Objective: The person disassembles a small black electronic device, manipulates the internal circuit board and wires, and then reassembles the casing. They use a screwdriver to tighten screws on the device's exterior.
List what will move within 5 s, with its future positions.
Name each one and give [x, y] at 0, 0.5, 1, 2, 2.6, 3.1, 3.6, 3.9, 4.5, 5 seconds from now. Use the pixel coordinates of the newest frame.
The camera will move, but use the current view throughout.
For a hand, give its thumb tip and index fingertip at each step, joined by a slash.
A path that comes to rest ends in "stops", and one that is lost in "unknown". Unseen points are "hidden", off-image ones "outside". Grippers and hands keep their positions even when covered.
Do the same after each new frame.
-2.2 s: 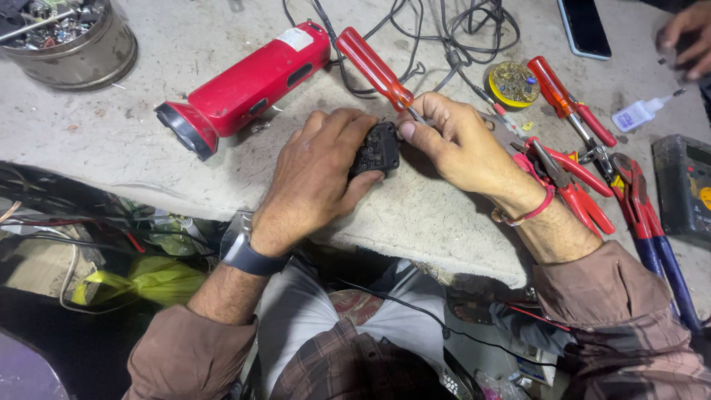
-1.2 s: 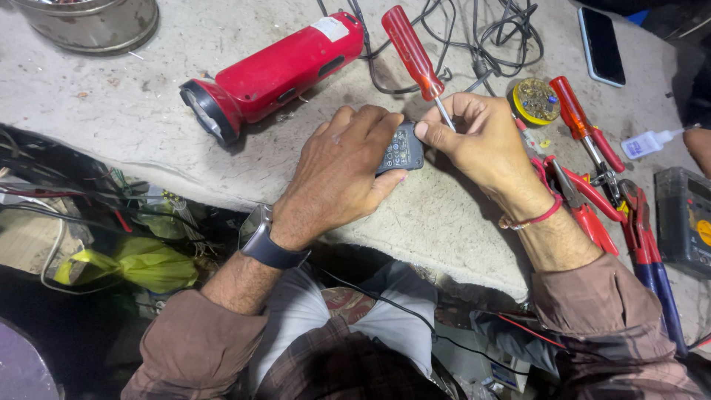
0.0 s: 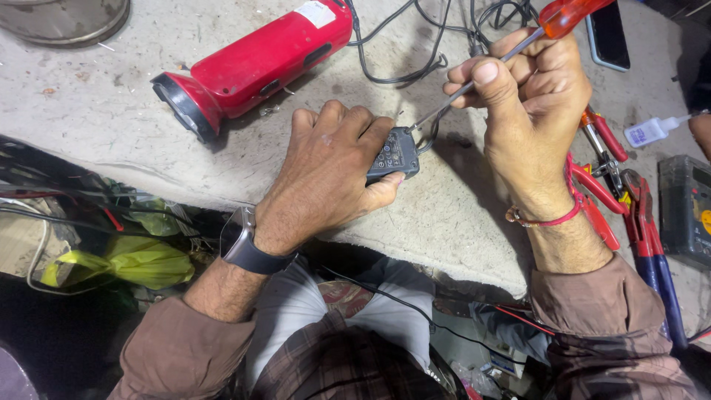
black power adapter with cable: [391, 154] [392, 154] [393, 155] [393, 155] [392, 154] [392, 152] [388, 158] [387, 156] [396, 134] [448, 148]
red-handled screwdriver: [548, 27] [533, 26] [518, 29] [504, 24] [487, 51] [461, 67] [489, 30] [491, 18] [510, 183] [510, 183]
left hand: [399, 185]/[388, 123] [400, 185]/[387, 123] [401, 187]/[388, 121] [401, 188]/[387, 121] [398, 186]/[387, 122] [393, 185]/[387, 122] [389, 193]/[388, 123] [386, 189]/[387, 115] [415, 167]/[395, 120] [442, 211]/[452, 106]
right hand: [487, 59]/[506, 58] [470, 74]/[484, 60] [445, 77]/[454, 62] [443, 86]/[450, 74] [426, 81]/[439, 81] [422, 86]/[429, 90] [425, 100]/[428, 91] [419, 94]/[428, 92] [512, 235]/[536, 206] [452, 179]/[462, 131]

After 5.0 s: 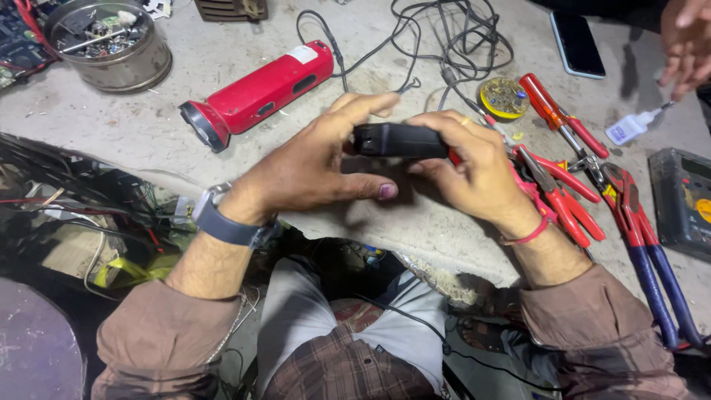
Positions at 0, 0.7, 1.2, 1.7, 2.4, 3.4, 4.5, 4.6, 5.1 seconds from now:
black power adapter with cable: [400, 140] [408, 160] [415, 158] [413, 161] [408, 166] [387, 166] [376, 133] [373, 131] [367, 156]
left hand: [393, 188]/[395, 105] [429, 182]/[409, 135] [432, 194]/[384, 91] [419, 188]/[402, 141] [409, 188]/[392, 148] [401, 189]/[372, 150] [351, 124]/[350, 120] [353, 127]/[349, 118] [369, 181]/[350, 143]
right hand: [413, 169]/[413, 127] [411, 180]/[411, 128] [427, 175]/[421, 135] [418, 179]/[422, 139] [415, 181]/[418, 143] [408, 101]/[394, 144] [409, 86]/[380, 111] [397, 105]/[379, 116] [369, 180]/[358, 114]

